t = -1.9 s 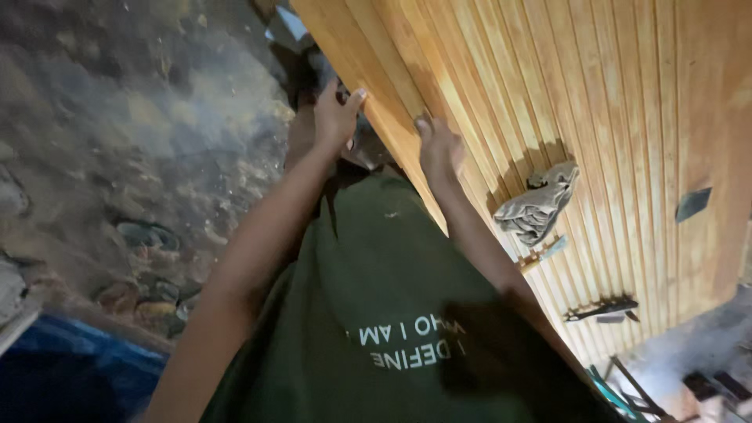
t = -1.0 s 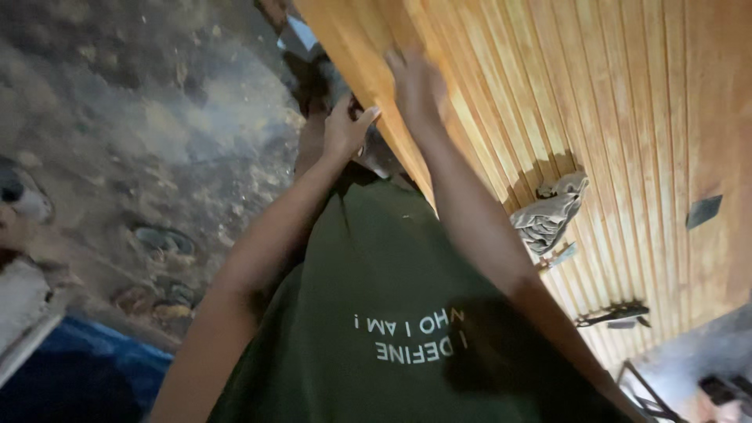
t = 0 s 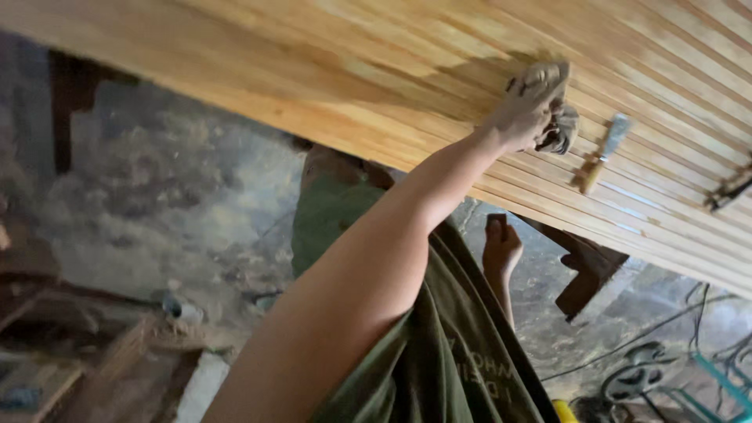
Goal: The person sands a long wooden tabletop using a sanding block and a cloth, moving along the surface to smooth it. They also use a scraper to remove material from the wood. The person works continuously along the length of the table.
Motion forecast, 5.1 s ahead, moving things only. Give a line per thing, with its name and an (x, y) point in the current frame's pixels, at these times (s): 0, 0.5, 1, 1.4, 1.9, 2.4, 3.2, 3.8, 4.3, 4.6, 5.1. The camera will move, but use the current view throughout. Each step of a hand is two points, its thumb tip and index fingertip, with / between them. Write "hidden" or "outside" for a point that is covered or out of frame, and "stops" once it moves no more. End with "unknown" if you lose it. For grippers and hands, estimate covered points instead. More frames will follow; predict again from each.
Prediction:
crumpled beige cloth: (552, 108) (385, 99) (172, 43) (408, 112) (171, 90) (231, 191) (243, 167) (233, 159) (221, 163) (222, 151) (219, 152)
small folded sandpaper block: (496, 223) (499, 176) (468, 156) (475, 183) (412, 150) (381, 124) (335, 108) (357, 116) (358, 116) (324, 96) (318, 94)
left hand: (547, 135)/(568, 103) (384, 132)/(389, 102) (219, 45)/(206, 35) (418, 150)/(428, 127) (185, 82)/(146, 57) (241, 196)/(223, 195) (259, 176)/(248, 171) (254, 170)/(243, 163) (243, 172)/(231, 165) (244, 166)/(233, 158) (243, 165)/(233, 157)
right hand: (496, 219)/(492, 228) (495, 174)/(494, 184) (462, 154)/(462, 162) (473, 180)/(469, 184) (407, 151)/(412, 148) (368, 125)/(381, 123) (335, 113)/(351, 113) (337, 111)/(350, 102) (335, 109)/(346, 97) (324, 102)/(335, 94) (307, 96)/(320, 90)

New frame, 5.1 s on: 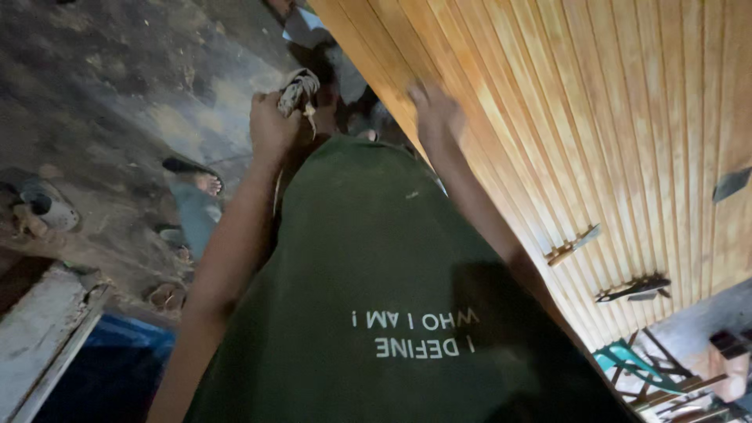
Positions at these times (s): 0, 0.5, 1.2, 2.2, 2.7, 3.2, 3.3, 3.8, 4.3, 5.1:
crumpled beige cloth: (298, 92) (295, 87) (299, 89) (298, 85) (292, 86) (292, 99) (296, 108) (277, 39) (347, 34) (407, 99)
small folded sandpaper block: (417, 90) (407, 77) (401, 63) outside (373, 8) (412, 64) (417, 68) (447, 122) (501, 191) (484, 150)
left hand: (296, 109)/(285, 94) (293, 104)/(280, 86) (298, 103)/(287, 89) (301, 94)/(289, 90) (296, 97)/(283, 91) (294, 109)/(284, 103) (300, 120)/(293, 117) (285, 49)/(262, 37) (363, 26)/outside (380, 111)/(383, 95)
right hand: (410, 87)/(416, 86) (400, 74)/(406, 63) (392, 49)/(397, 48) outside outside (394, 40)/(407, 40) (399, 49)/(412, 50) (445, 122)/(451, 114) (501, 187)/(493, 200) (478, 155)/(478, 139)

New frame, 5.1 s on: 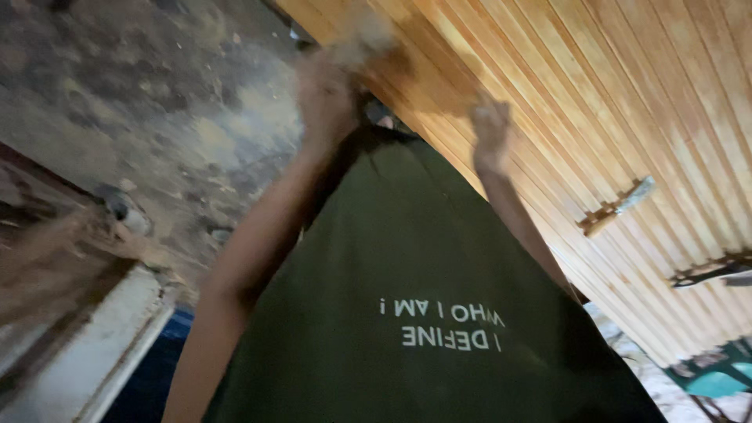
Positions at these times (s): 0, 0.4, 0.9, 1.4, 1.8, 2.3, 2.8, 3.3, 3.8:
crumpled beige cloth: (362, 45) (312, 71) (331, 77) (333, 69) (326, 67) stops
small folded sandpaper block: (483, 102) (435, 90) (445, 80) (437, 91) (436, 89) (419, 72) (431, 77) (419, 59) (426, 70)
left hand: (334, 62)/(335, 44) (317, 79)/(304, 68) (340, 78)/(324, 65) (345, 68)/(327, 53) (334, 66)/(318, 49) (337, 70)/(324, 52) (338, 61)/(319, 48) (332, 63)/(327, 52) (331, 68)/(314, 54)
right hand: (476, 109)/(473, 91) (426, 89)/(441, 67) (434, 85)/(453, 88) (435, 92)/(450, 66) (433, 88)/(451, 95) (412, 70)/(425, 66) (419, 70)/(432, 66) (407, 52)/(413, 44) (407, 47)/(420, 49)

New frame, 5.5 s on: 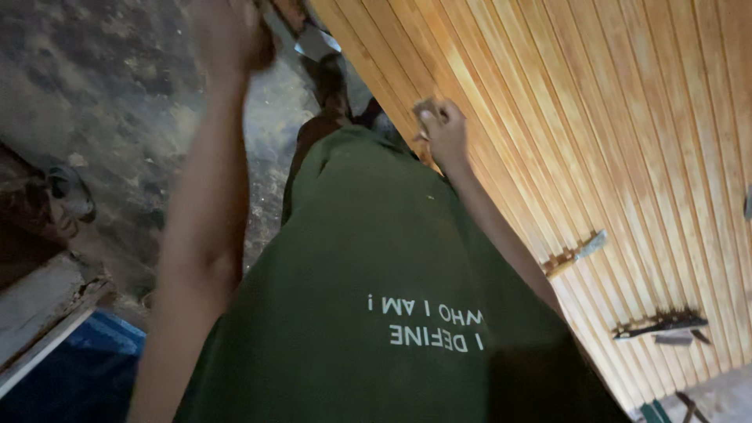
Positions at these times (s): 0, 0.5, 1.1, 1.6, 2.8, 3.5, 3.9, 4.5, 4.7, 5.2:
crumpled beige cloth: hidden (297, 91) (313, 56) (317, 57) (319, 57) (317, 62) (317, 64) (320, 66) (315, 67) (321, 68)
small folded sandpaper block: (428, 110) (404, 77) (386, 68) (372, 62) (371, 68) (377, 69) (370, 63) (382, 75) (384, 72) (375, 69)
left hand: outside/(245, 0) (304, 86)/(296, 85) (321, 53)/(318, 49) (324, 58)/(317, 56) (328, 58)/(323, 56) (323, 60)/(319, 60) (325, 62)/(321, 61) stops
right hand: (419, 102)/(422, 105) (398, 67)/(401, 66) (378, 64)/(389, 57) (376, 71)/(380, 69) (373, 80)/(372, 77) (377, 79)/(371, 70) (374, 76)/(368, 64) (377, 77)/(374, 70) (383, 77)/(383, 75) (377, 75)/(381, 79)

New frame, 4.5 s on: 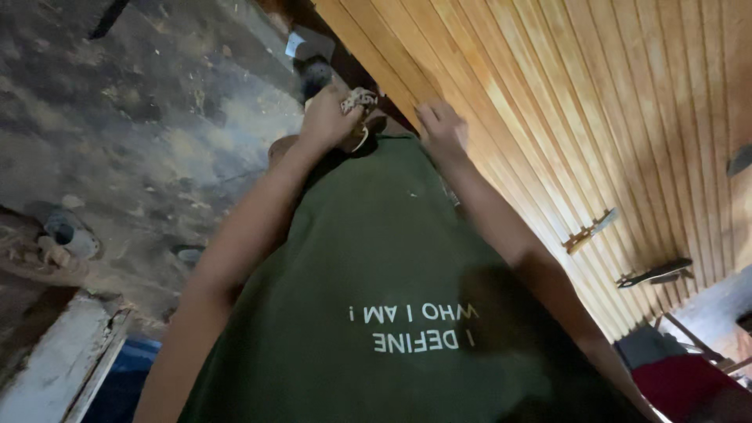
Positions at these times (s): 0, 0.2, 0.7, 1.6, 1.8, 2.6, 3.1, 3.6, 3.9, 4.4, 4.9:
crumpled beige cloth: (358, 103) (353, 104) (359, 105) (358, 103) (353, 100) (355, 112) (350, 111) (357, 105) (361, 107) (360, 107) (341, 44)
small folded sandpaper block: (422, 107) (423, 103) (413, 100) (428, 120) (409, 96) (408, 101) (420, 109) (417, 103) (409, 94) (420, 110) (478, 150)
left hand: (364, 104)/(355, 96) (363, 105)/(351, 102) (365, 106)/(356, 101) (366, 103)/(355, 94) (362, 101)/(349, 93) (362, 112)/(347, 111) (358, 109)/(346, 106) (364, 107)/(351, 105) (371, 106)/(359, 100) (364, 106)/(355, 93) (355, 47)/(350, 20)
right hand: (416, 108)/(415, 103) (422, 107)/(423, 107) (415, 106)/(420, 109) (414, 106)/(415, 103) (412, 107)/(412, 104) (412, 115)/(406, 101) (417, 105)/(416, 104) (414, 105)/(416, 103) (410, 101)/(412, 98) (412, 108)/(408, 101) (474, 144)/(477, 149)

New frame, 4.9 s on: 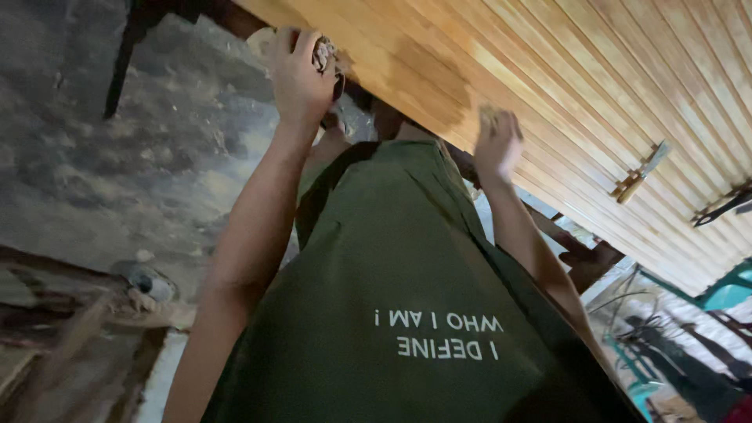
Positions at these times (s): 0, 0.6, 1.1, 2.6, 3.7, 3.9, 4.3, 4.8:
crumpled beige cloth: (317, 54) (342, 87) (464, 142) (359, 33) (363, 35) (362, 39) stops
small folded sandpaper block: (489, 118) (509, 164) (532, 135) (437, 32) (454, 41) (426, 27) (428, 31) (449, 51)
left hand: (332, 52)/(319, 28) (381, 73)/(379, 67) (486, 150)/(492, 145) (375, 47)/(348, 23) (367, 59)/(357, 16) (367, 57)/(357, 18) (366, 59)/(358, 28) (366, 64)/(359, 32)
right hand: (483, 112)/(488, 117) (511, 161)/(511, 166) (534, 129)/(530, 141) (437, 39)/(434, 39) (446, 45)/(437, 38) (434, 45)/(434, 44) stops

